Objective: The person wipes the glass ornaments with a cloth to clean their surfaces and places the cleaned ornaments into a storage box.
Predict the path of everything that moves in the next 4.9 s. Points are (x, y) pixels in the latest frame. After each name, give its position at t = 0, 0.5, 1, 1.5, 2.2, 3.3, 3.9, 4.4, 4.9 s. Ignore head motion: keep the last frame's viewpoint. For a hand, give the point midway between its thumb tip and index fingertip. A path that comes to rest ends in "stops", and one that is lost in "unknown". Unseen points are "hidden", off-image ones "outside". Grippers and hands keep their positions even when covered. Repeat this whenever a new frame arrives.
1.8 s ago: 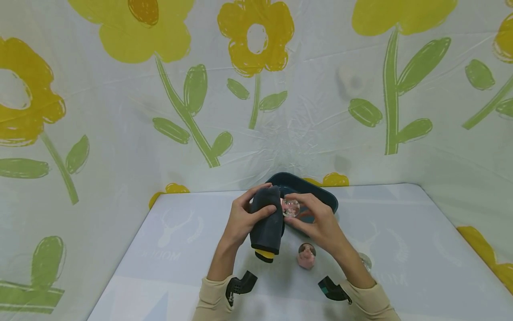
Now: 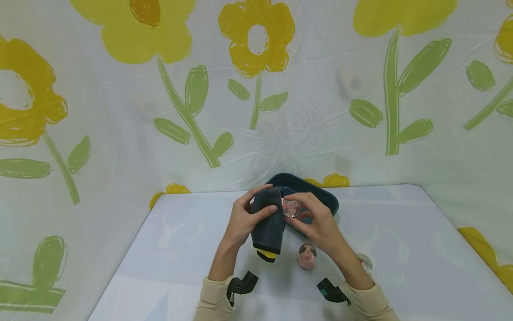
dark gray and yellow cloth: (269, 224) (269, 224) (262, 220) (258, 219) (258, 219) (256, 218) stops
small glass globe with pink base: (290, 208) (291, 206) (292, 205) (293, 204) (292, 195) (286, 190) stops
left hand: (272, 198) (272, 198) (265, 196) (259, 194) (259, 194) (257, 193) stops
right hand: (285, 210) (288, 207) (290, 205) (291, 200) (288, 192) (281, 187) stops

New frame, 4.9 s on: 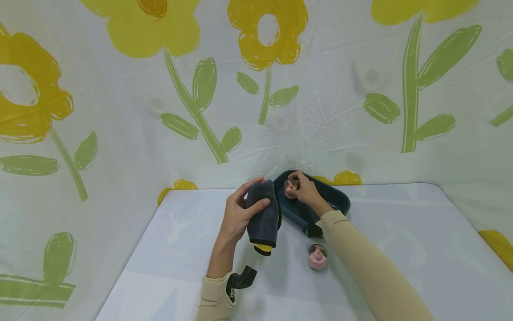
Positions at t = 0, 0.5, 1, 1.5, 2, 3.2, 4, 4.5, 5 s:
right hand: (287, 184) (288, 186) (289, 187) (288, 187) (288, 185) (300, 201) (314, 237) (315, 251) (313, 256)

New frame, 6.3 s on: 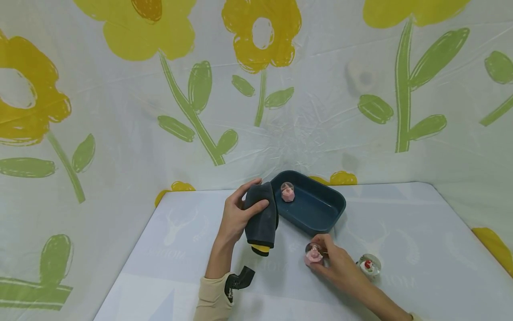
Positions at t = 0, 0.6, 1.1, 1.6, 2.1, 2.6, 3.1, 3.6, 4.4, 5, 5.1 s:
dark gray and yellow cloth: (261, 218) (261, 218) (262, 218) (262, 218) (263, 218) (265, 218) (267, 220) (269, 221) stops
larger glass globe with pink base: (314, 254) (310, 246) (314, 226) (310, 212) (309, 203) (310, 202) (307, 204) (298, 209) (292, 209) stops
left hand: (261, 193) (261, 193) (261, 192) (262, 192) (263, 193) (265, 193) (268, 194) (271, 195) stops
right hand: (310, 255) (307, 246) (310, 225) (308, 210) (307, 205) (310, 204) (307, 207) (298, 211) (294, 212) (294, 218) (295, 218)

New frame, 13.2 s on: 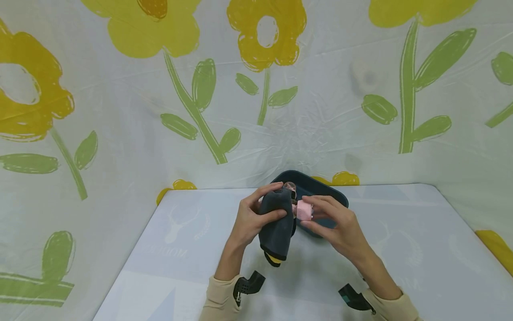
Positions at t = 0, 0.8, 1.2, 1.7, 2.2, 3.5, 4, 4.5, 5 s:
larger glass globe with pink base: (301, 210) (304, 213) (301, 210) (300, 210) (301, 210) (307, 207) (311, 208) (315, 211) (315, 210)

